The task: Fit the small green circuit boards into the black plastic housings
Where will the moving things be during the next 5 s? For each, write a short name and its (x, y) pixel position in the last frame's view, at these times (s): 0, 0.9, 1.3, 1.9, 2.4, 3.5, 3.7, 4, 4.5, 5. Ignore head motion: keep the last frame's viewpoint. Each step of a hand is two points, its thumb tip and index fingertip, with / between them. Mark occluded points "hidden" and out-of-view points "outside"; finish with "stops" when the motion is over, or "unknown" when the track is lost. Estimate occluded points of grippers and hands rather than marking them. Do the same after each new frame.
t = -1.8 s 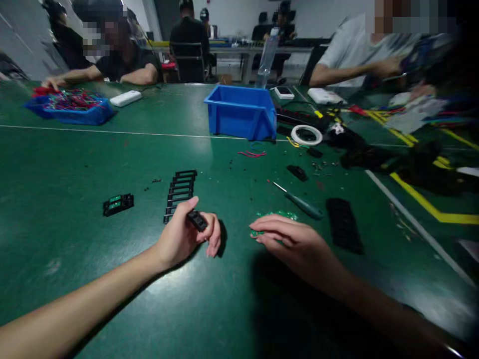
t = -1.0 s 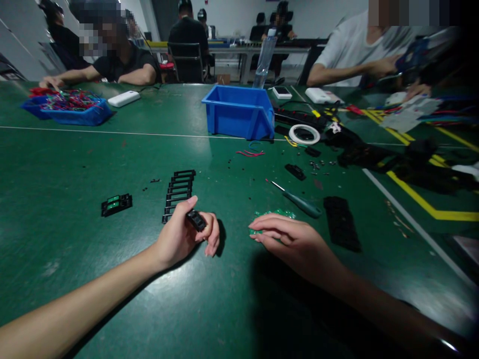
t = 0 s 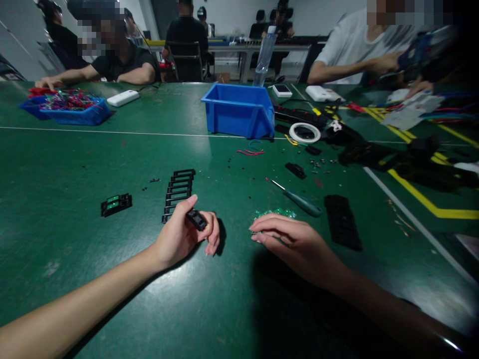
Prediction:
black plastic housing: (197, 219) (198, 220) (200, 220) (209, 219) (214, 213) (213, 208) (213, 209) (214, 209) (218, 218) (219, 215)
left hand: (196, 191)/(199, 239) (198, 194)/(203, 239) (201, 193)/(203, 237) (212, 206)/(217, 229) (226, 219)/(225, 219) (223, 219)/(225, 194) (223, 219)/(223, 194) (224, 220)/(225, 202) (231, 230)/(225, 214) (228, 224)/(230, 215)

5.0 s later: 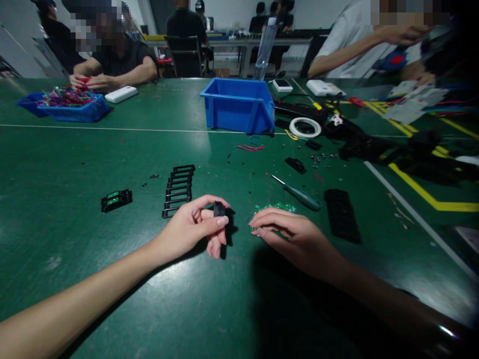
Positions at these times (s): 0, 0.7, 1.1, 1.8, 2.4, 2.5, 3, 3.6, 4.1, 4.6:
black plastic housing: (219, 209) (222, 215) (222, 217) (218, 222) (210, 219) (210, 218) (208, 211) (215, 218) (218, 213) (218, 214)
left hand: (228, 218)/(230, 209) (230, 224)/(235, 212) (230, 227)/(235, 217) (227, 229)/(231, 222) (225, 226)/(222, 221) (225, 225)/(220, 220) (225, 215)/(217, 211) (216, 203)/(225, 219) (225, 222)/(235, 210) (225, 223)/(234, 213)

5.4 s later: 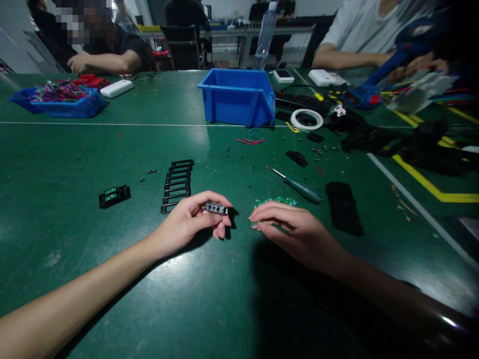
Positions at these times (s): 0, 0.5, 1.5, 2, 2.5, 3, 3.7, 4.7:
black plastic housing: (216, 208) (217, 207) (213, 202) (213, 205) (223, 209) stops
left hand: (226, 217)/(231, 207) (225, 216)/(233, 206) (209, 189)/(231, 217) (209, 190)/(226, 229) (228, 210)/(233, 214) (231, 218)/(239, 206) stops

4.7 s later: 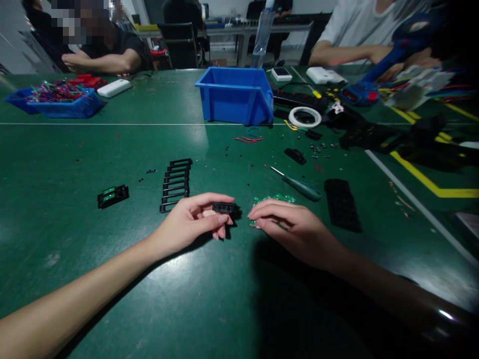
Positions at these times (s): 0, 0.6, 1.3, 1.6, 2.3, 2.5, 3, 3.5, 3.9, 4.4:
right hand: (259, 221)/(250, 223) (259, 221)/(250, 223) (259, 221)/(250, 223) (259, 221)/(249, 223) (258, 216)/(249, 208) (259, 216)/(250, 204) (257, 218)/(249, 212) stops

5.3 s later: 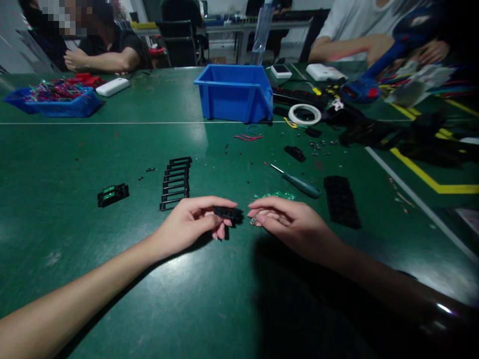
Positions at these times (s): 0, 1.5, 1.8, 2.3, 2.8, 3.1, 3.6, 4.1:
small green circuit board: (254, 219) (253, 216) (252, 215) (257, 200) (257, 201) (257, 207) (258, 203) (259, 202)
right hand: (255, 215)/(248, 211) (261, 214)/(248, 214) (259, 216)/(246, 214) (260, 202)/(254, 197) (261, 201)/(256, 197) (260, 204)/(256, 203) stops

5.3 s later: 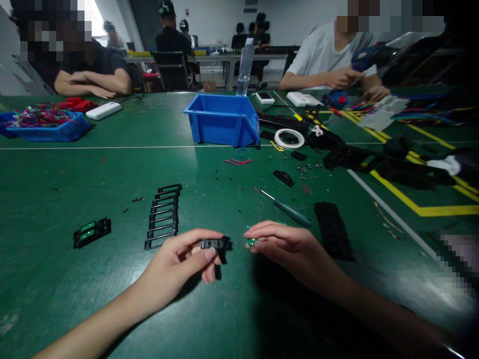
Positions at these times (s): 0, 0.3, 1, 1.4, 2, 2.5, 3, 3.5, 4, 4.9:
right hand: (255, 245)/(247, 243) (256, 245)/(248, 243) (256, 247)/(247, 242) (256, 248)/(249, 241) (256, 248)/(249, 242) (257, 250)/(249, 244) (257, 248)/(247, 244) (255, 251)/(246, 244) (255, 252)/(248, 246) (256, 255)/(249, 250)

